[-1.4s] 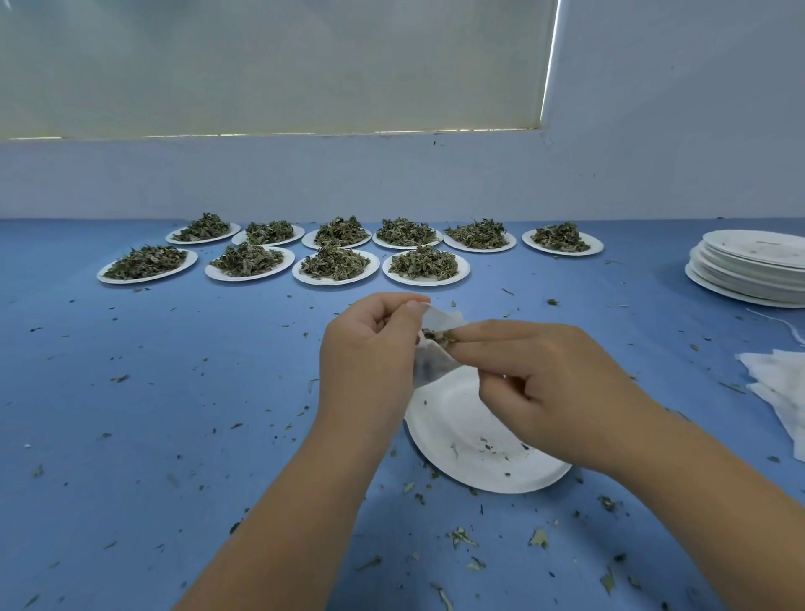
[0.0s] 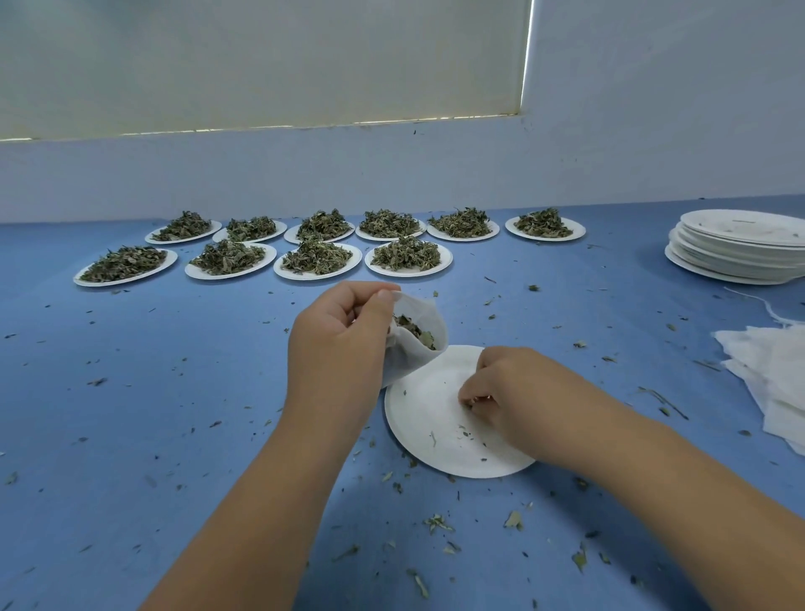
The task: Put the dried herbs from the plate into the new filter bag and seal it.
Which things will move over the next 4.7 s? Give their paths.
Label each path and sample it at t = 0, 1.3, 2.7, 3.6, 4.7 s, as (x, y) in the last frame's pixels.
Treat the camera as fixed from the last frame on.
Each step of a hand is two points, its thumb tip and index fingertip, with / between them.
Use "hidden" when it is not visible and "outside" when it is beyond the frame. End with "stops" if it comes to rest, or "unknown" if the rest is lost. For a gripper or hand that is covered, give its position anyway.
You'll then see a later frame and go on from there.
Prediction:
white filter bag: (410, 340) (437, 348) (453, 365) (467, 365) (464, 355)
pinch of dried herbs: (475, 402) (482, 329) hidden hidden hidden
left hand: (385, 289)/(405, 293) (417, 303)/(436, 309) (446, 322)/(468, 329) (457, 320)/(489, 327) (449, 300)/(466, 309)
right hand: (483, 397)/(469, 411) (479, 320)/(482, 335) (438, 341)/(440, 347) (443, 337)/(444, 354) (430, 388)/(424, 340)

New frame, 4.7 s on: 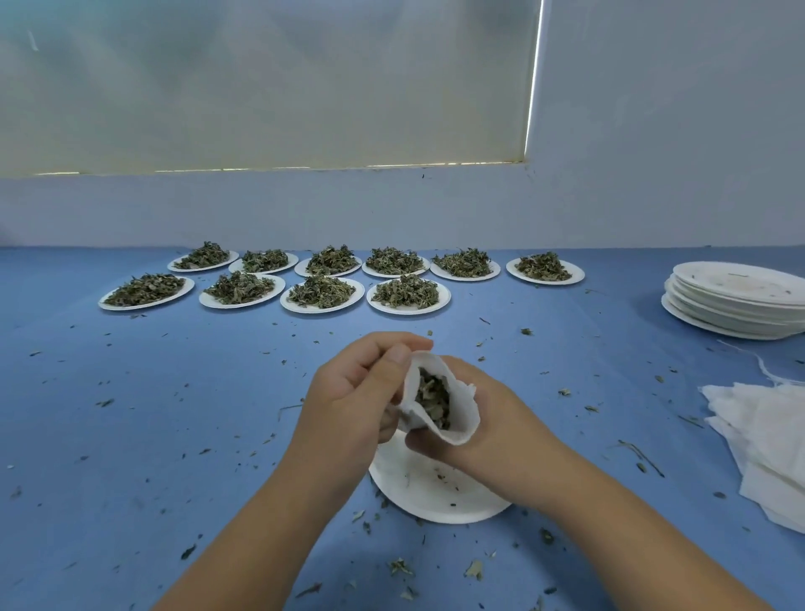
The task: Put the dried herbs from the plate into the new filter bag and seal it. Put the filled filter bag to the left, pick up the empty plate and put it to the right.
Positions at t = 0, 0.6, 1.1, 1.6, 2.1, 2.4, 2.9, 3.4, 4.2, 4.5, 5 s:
white filter bag: (436, 399) (308, 356) outside outside outside outside outside hidden hidden hidden hidden
white paper plate: (441, 464) (441, 464) (441, 464) (441, 464) (441, 464) (441, 464) (441, 464) (441, 464) (506, 400) (633, 355) (766, 250)
left hand: (417, 349)/(434, 358) (311, 417)/(294, 396) outside outside outside outside (184, 377)/(196, 389) (353, 387)/(356, 395) (425, 358)/(416, 340) (474, 354)/(479, 342) (464, 369)/(477, 361)
right hand: (402, 429)/(397, 384) (275, 388)/(292, 355) outside outside outside outside (226, 351)/(205, 364) (497, 378)/(495, 394) (578, 390)/(573, 395) (708, 351)/(722, 356) (801, 276)/(797, 272)

